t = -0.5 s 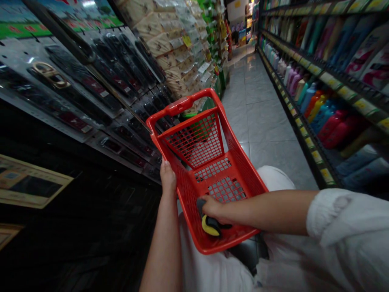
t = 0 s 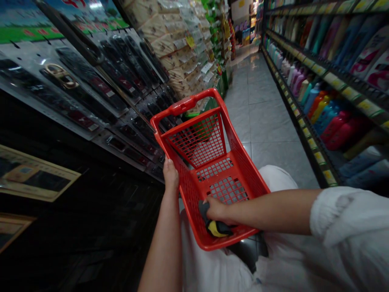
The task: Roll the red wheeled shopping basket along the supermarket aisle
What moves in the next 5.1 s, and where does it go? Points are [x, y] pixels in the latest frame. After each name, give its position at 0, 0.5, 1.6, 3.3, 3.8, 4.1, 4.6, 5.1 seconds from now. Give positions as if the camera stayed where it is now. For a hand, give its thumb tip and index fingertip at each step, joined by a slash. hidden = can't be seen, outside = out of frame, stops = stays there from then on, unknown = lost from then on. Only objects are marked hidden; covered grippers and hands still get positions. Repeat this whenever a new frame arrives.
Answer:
grey and yellow cleaning cloth: [214, 223] [201, 213] [204, 187] [181, 197] [195, 237] [189, 227] [197, 249] [206, 255]
right hand: [208, 217]/[201, 207] [210, 218]/[198, 220] [202, 192]/[194, 179] [189, 208]/[189, 208] [209, 253]/[198, 265] [205, 237]/[192, 252] [215, 254]/[208, 274] [218, 251]/[211, 271]

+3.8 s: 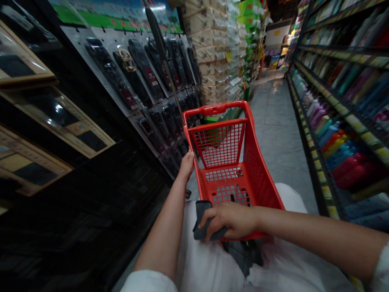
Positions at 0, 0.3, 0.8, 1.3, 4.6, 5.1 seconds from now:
red wheeled shopping basket: [229, 171] [230, 172] [231, 172] [230, 171] [227, 160] [231, 160]
grey and yellow cleaning cloth: [205, 221] [202, 211] [207, 230] [214, 238] [220, 205] [222, 204]
right hand: [216, 237]/[206, 244] [215, 223]/[202, 231] [222, 239]/[213, 253] [225, 238]/[217, 252] [216, 210]/[202, 210] unknown

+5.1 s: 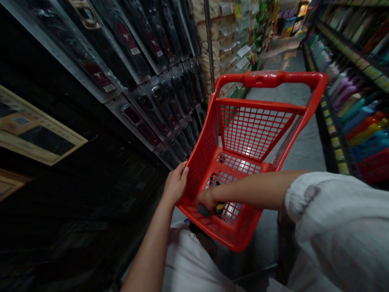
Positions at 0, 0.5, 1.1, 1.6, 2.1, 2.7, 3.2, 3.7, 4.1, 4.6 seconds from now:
red wheeled shopping basket: [243, 158] [243, 159] [241, 157] [241, 156] [242, 156] [252, 161] [269, 161] [267, 156] [269, 161] [274, 159]
grey and yellow cleaning cloth: [233, 218] [237, 218] [208, 211] [213, 214] [234, 220] [260, 220] [289, 210] [311, 215] [320, 100] [324, 183]
left hand: [188, 168]/[193, 163] [189, 167]/[193, 162] [189, 164]/[193, 160] [189, 163]/[193, 158] [189, 162]/[193, 158] [201, 175]/[201, 156] [237, 182]/[241, 166] [243, 187]/[245, 177] [253, 190]/[252, 180] [255, 191]/[252, 182]

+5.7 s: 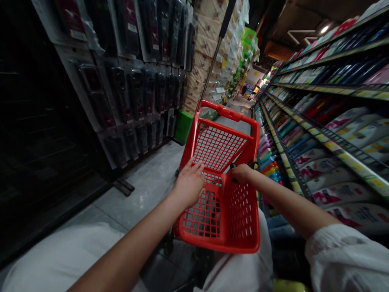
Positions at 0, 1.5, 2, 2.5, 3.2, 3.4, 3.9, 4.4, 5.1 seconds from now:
red wheeled shopping basket: [220, 180] [215, 183] [217, 183] [216, 185] [217, 186] [218, 185] [217, 184] [217, 187] [218, 188]
grey and yellow cleaning cloth: [243, 169] [228, 176] hidden hidden [242, 178] [244, 167] [241, 179] [240, 179] [239, 160]
left hand: [206, 188]/[206, 180] [203, 197]/[204, 192] [203, 198]/[205, 194] [203, 197]/[205, 195] [204, 198]/[206, 192] [204, 197]/[204, 191] [204, 196]/[204, 191] [202, 195]/[205, 190] [201, 194]/[203, 189]
right hand: [237, 181]/[233, 182] [215, 180]/[215, 178] unknown

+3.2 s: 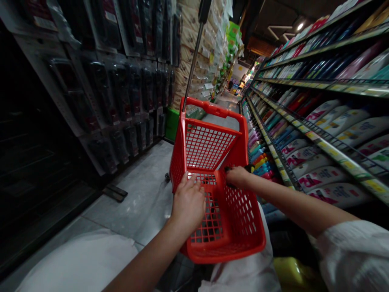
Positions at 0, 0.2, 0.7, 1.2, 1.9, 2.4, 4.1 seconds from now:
grey and yellow cleaning cloth: [238, 172] [239, 162] [237, 173] [237, 173] [233, 155] [221, 172] hidden
right hand: [234, 184]/[229, 186] [232, 168]/[231, 171] [240, 187]/[239, 190] [234, 185]/[232, 186] [224, 162]/[222, 161] [211, 174]/[212, 172] unknown

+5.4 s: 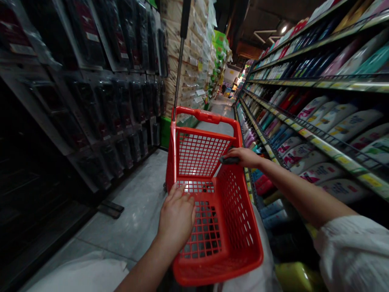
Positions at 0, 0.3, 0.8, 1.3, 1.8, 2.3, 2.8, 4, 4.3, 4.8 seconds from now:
grey and yellow cleaning cloth: [231, 160] [233, 193] [229, 198] [226, 181] [234, 240] [220, 178] [220, 205] [231, 227] [234, 235] [230, 156]
right hand: [235, 164]/[224, 161] [241, 200]/[227, 197] [230, 199]/[226, 200] [226, 187]/[221, 185] [238, 242]/[228, 253] [210, 184]/[210, 179] [217, 217]/[212, 215] unknown

